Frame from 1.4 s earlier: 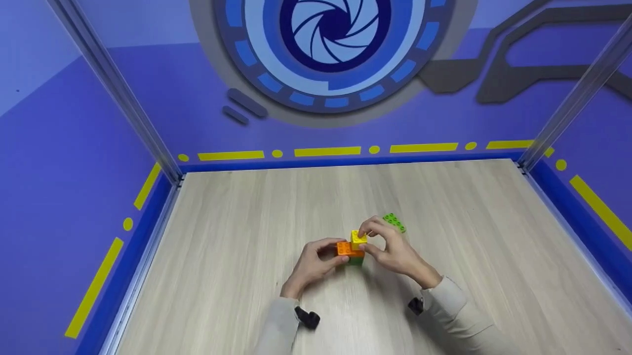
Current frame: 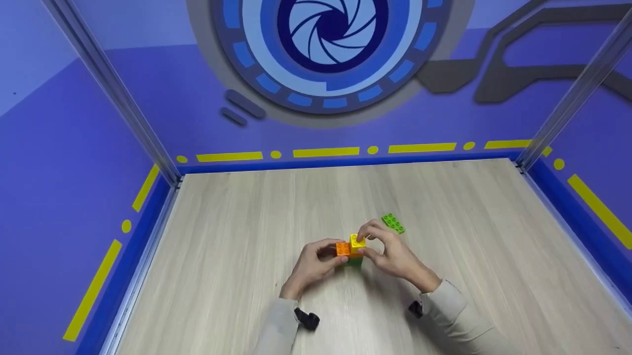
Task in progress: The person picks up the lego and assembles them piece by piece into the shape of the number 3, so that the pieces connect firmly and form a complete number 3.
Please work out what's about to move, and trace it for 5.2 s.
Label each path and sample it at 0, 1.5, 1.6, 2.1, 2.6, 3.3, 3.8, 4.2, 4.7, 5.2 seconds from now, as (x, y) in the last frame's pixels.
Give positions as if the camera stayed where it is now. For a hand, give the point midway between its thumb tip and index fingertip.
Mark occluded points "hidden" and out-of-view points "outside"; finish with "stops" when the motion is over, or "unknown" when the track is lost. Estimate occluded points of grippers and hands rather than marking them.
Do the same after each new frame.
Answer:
right hand: (361, 250) (360, 251) (361, 251) (363, 250) (366, 249) (365, 249) (367, 246) (377, 237) (385, 230) (392, 223)

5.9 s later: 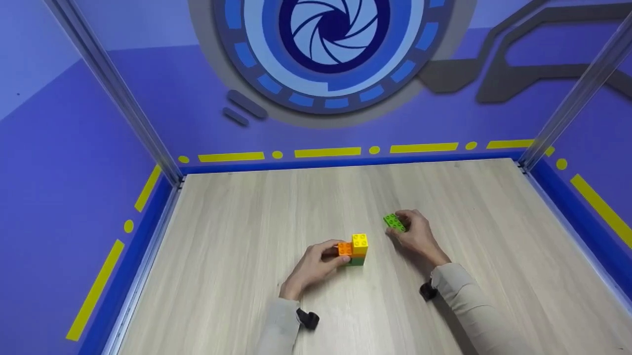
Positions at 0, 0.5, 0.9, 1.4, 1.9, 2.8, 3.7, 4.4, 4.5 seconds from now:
lime green flat lego plate: (395, 223) (395, 223) (395, 222) (394, 218) (388, 216) (371, 218) (363, 223) (356, 228) (356, 228)
right hand: (395, 224) (397, 227) (396, 226) (397, 222) (392, 220) (374, 222) (365, 228) (359, 233) (358, 233)

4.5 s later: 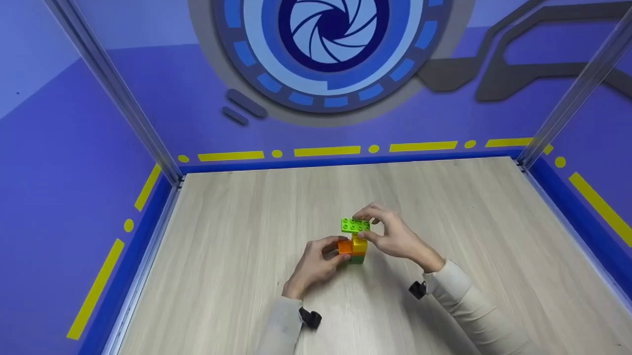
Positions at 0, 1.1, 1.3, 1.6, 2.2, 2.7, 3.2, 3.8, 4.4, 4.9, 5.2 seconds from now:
right hand: (358, 231) (356, 241) (356, 241) (356, 242) (358, 242) stops

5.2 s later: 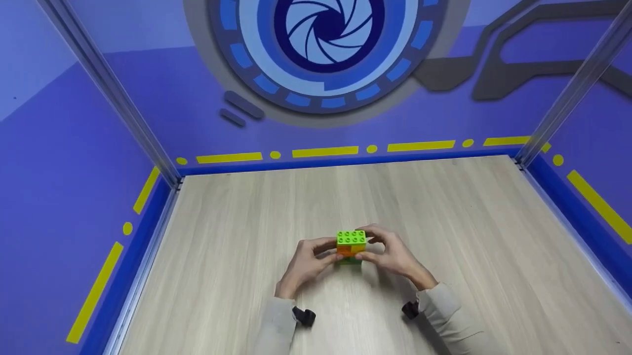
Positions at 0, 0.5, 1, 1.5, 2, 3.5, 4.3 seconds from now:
yellow square lego brick: (357, 248) (358, 248) (357, 246) (358, 239) (360, 234) (357, 214) (356, 218)
lime green flat lego plate: (352, 238) (351, 238) (351, 235) (351, 227) (352, 222) (350, 205) (349, 211)
orange and green lego stack: (350, 255) (350, 256) (350, 255) (350, 252) (353, 251) (354, 234) (354, 237)
left hand: (347, 251) (347, 251) (347, 249) (346, 246) (348, 246) (347, 230) (347, 233)
right hand: (358, 247) (363, 251) (363, 249) (363, 246) (366, 243) (366, 227) (365, 230)

